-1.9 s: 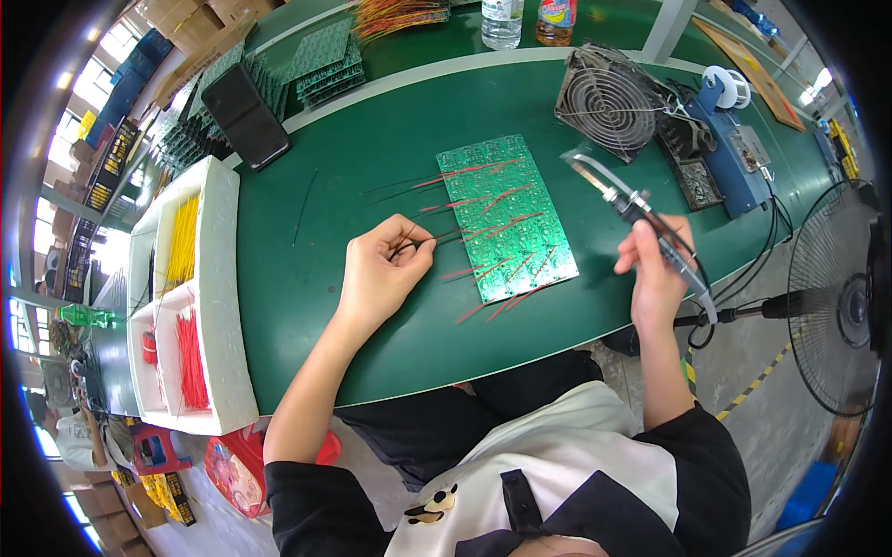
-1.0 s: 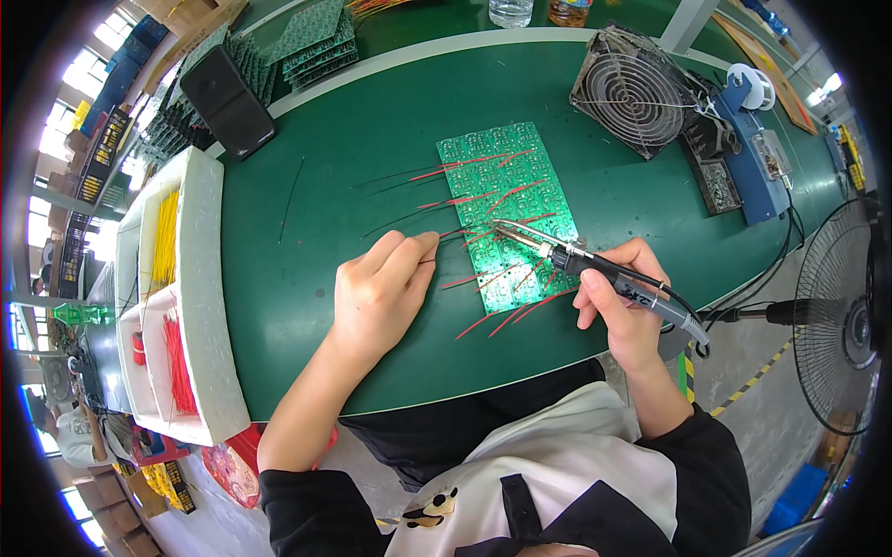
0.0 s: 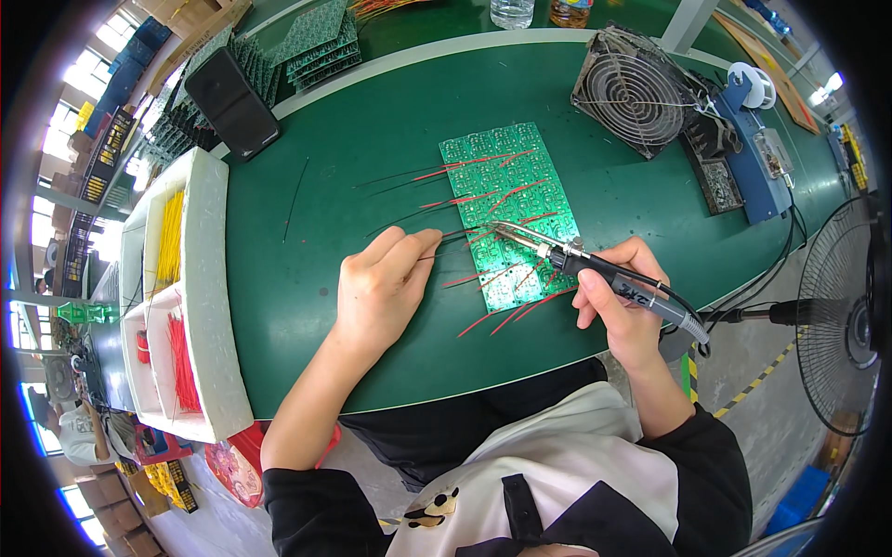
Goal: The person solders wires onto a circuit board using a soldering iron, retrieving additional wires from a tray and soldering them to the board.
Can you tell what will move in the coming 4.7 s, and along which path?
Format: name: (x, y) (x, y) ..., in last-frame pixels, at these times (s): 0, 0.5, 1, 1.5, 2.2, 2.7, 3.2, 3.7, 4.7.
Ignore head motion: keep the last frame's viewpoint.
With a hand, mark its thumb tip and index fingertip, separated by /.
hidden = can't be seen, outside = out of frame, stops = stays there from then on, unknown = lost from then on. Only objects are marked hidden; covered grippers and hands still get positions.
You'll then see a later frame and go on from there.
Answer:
soldering iron: (586, 268) (586, 269) (642, 241) (695, 229) (663, 254) (614, 279) (602, 292) (599, 297) (700, 227)
bunch of black wires: (440, 240) (442, 241) (439, 239) (412, 247) (358, 272) (388, 271) (453, 275) (457, 274) (412, 288)
left hand: (426, 248)/(436, 234) (427, 249)/(437, 237) (427, 245)/(433, 235) (398, 257)/(410, 236) (386, 261)/(387, 269) (398, 270)/(422, 274) (443, 282)/(444, 270) (446, 281)/(445, 272) (435, 286)/(416, 257)

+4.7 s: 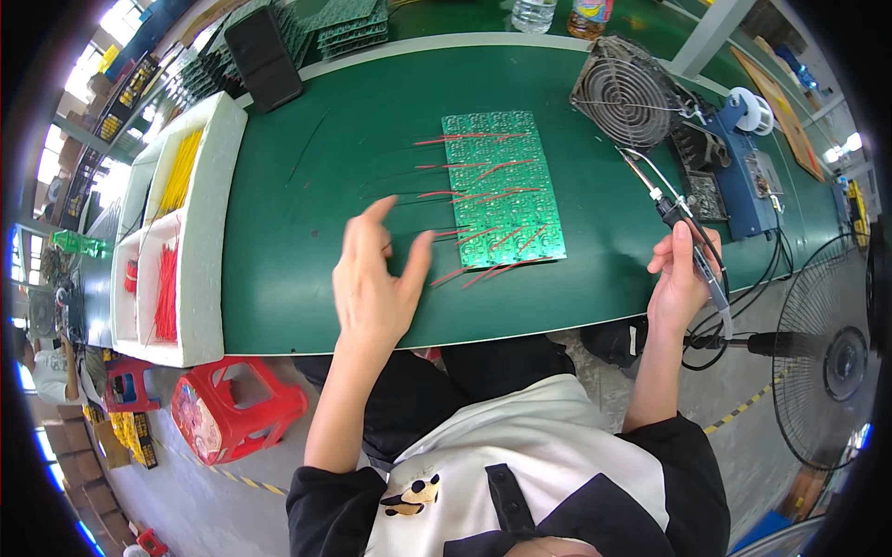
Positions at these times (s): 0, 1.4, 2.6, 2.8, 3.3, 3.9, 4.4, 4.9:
soldering iron: (677, 223) (588, 295) (578, 299) (590, 293) (641, 258) (673, 208) (670, 216) (667, 215)
bunch of black wires: (396, 237) (449, 270) (451, 271) (452, 270) (423, 295) stops
left hand: (417, 240)/(404, 210) (435, 282)/(441, 268) (435, 284)/(443, 270) (435, 280)/(442, 269) (422, 283)/(411, 247) (133, 213)/(133, 213) (142, 187)/(132, 185) (184, 152)/(184, 157)
right hand: (679, 225)/(681, 228) (593, 302)/(601, 294) (583, 304)/(594, 299) (593, 301)/(602, 293) (656, 265)/(653, 264) (683, 210)/(676, 217) (688, 217)/(678, 230) (682, 217)/(675, 228)

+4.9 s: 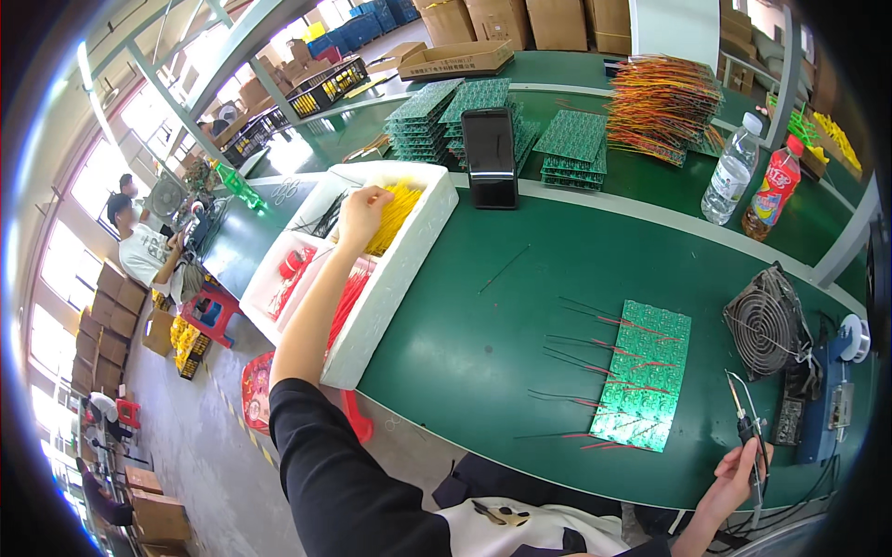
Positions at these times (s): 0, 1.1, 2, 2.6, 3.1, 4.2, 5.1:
soldering iron: (748, 434) (759, 433) (765, 411) (763, 395) (715, 382) (690, 391) (692, 392)
bunch of yellow wires: (390, 203) (323, 153) (625, 273) (599, 309) (603, 327) (608, 333) (607, 333)
left hand: (389, 195)/(386, 198) (369, 136)/(371, 141) (619, 283)/(613, 281) (592, 315)/(595, 309) (591, 323)/(596, 317) stops
right hand: (758, 440)/(749, 447) (766, 435)/(761, 437) (765, 406)/(766, 414) (760, 386)/(762, 389) (715, 380)/(719, 384) (685, 390)/(693, 392) (688, 390)/(695, 393)

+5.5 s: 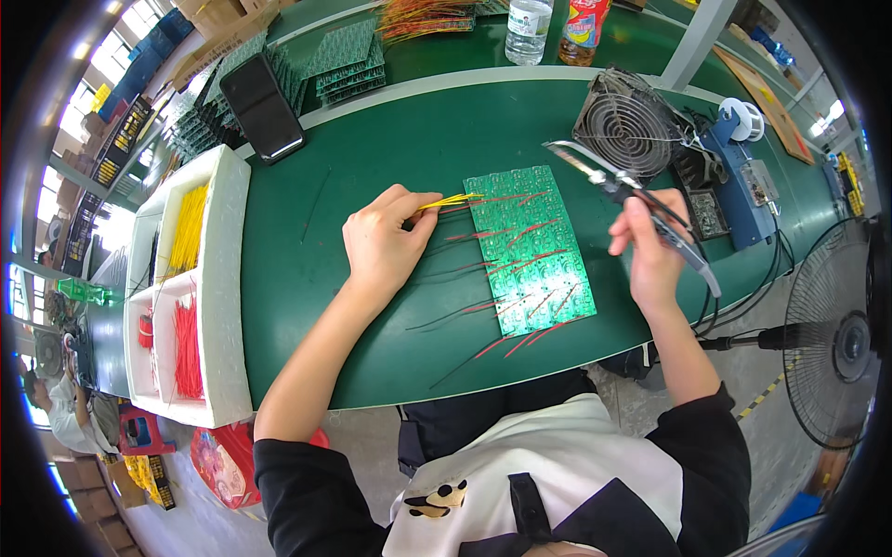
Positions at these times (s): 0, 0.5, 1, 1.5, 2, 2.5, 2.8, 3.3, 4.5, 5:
soldering iron: (634, 203) (674, 233) (686, 234) (661, 242) (597, 264) (585, 269) (584, 269) (603, 263) (688, 259) (674, 261)
bunch of yellow wires: (443, 202) (448, 199) (404, 176) (429, 226) (438, 229) (440, 233) (439, 233) (440, 229) (358, 153) (424, 211)
left hand: (429, 210)/(434, 199) (430, 208)/(435, 198) (400, 194)/(404, 192) (436, 236)/(433, 230) (446, 237)/(445, 233) (446, 238)/(446, 231) (447, 239)/(447, 232) (446, 239)/(446, 232) (352, 171)/(361, 179) (432, 232)/(421, 239)
right hand: (633, 204)/(638, 206) (682, 235)/(680, 241) (687, 234)/(686, 237) (664, 244)/(663, 244) (596, 263)/(604, 264) (579, 273)/(589, 268) (576, 273)/(587, 267) (603, 270)/(613, 263) (684, 255)/(682, 261) (668, 251)/(668, 256)

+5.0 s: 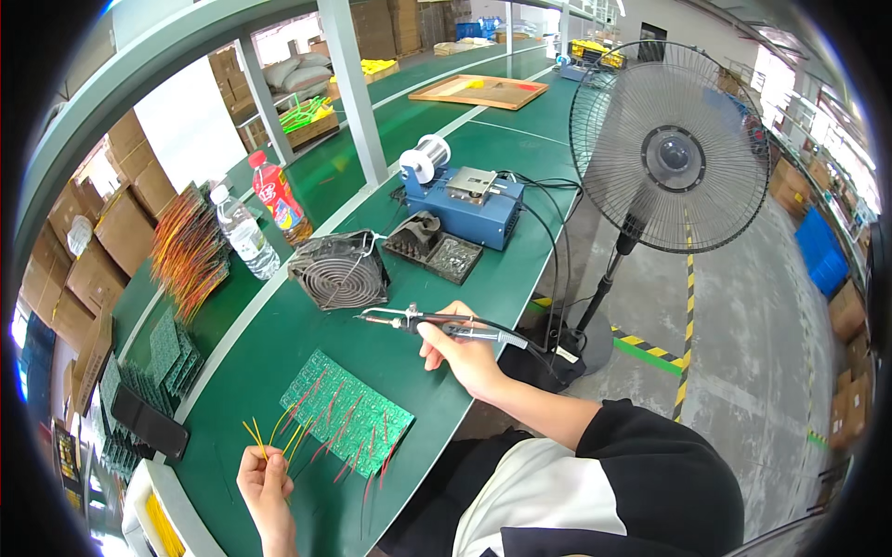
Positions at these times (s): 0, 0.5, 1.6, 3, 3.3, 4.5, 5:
soldering iron: (436, 326) (433, 335) (397, 390) (395, 408) (396, 407) (445, 317) (430, 382)
bunch of yellow wires: (262, 443) (298, 456) (302, 450) (306, 452) (306, 452) (295, 468) (324, 466)
left hand: (275, 451)/(276, 459) (308, 463)/(306, 470) (307, 457)/(306, 454) (307, 458)/(307, 453) (308, 459)/(307, 452) (310, 469)/(311, 471) (327, 476)/(325, 474)
right hand: (423, 327)/(431, 326) (420, 339)/(428, 336) (396, 393)/(405, 383) (393, 414)/(404, 404) (393, 412)/(403, 401) (438, 321)/(448, 317) (433, 384)/(439, 376)

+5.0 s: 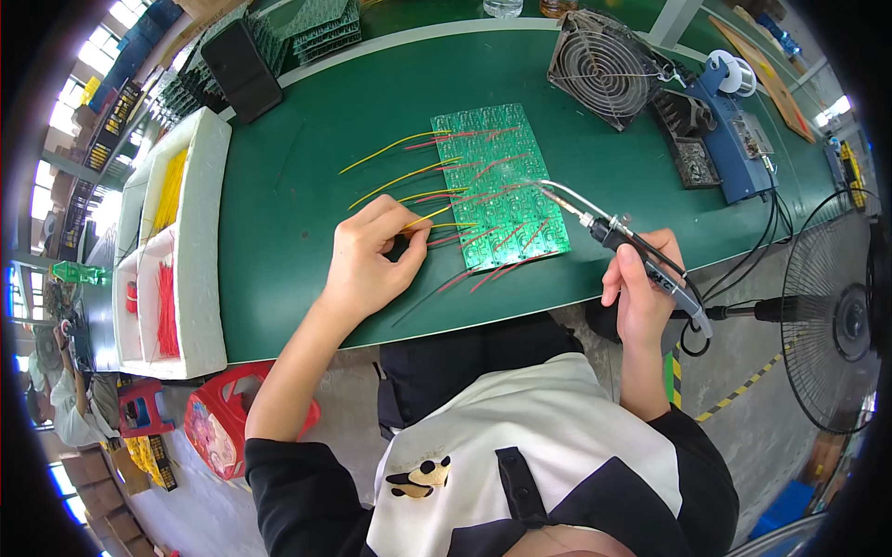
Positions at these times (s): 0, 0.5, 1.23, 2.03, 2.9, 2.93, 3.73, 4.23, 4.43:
soldering iron: (620, 242) (582, 261) (602, 260) (623, 258) (672, 218) (672, 219) (679, 231) (688, 220) (653, 223)
bunch of yellow wires: (426, 220) (426, 225) (429, 245) (432, 251) (472, 296) (483, 299) (438, 191) (451, 185) (462, 202)
left hand: (418, 232)/(420, 229) (418, 232)/(424, 225) (417, 238)/(429, 223) (417, 239)/(428, 225) (455, 282)/(463, 273) (462, 281)/(466, 273) (414, 202)/(423, 198) (441, 197)/(444, 190) (446, 206)/(451, 201)
right hand: (624, 247)/(630, 246) (582, 266)/(592, 262) unknown

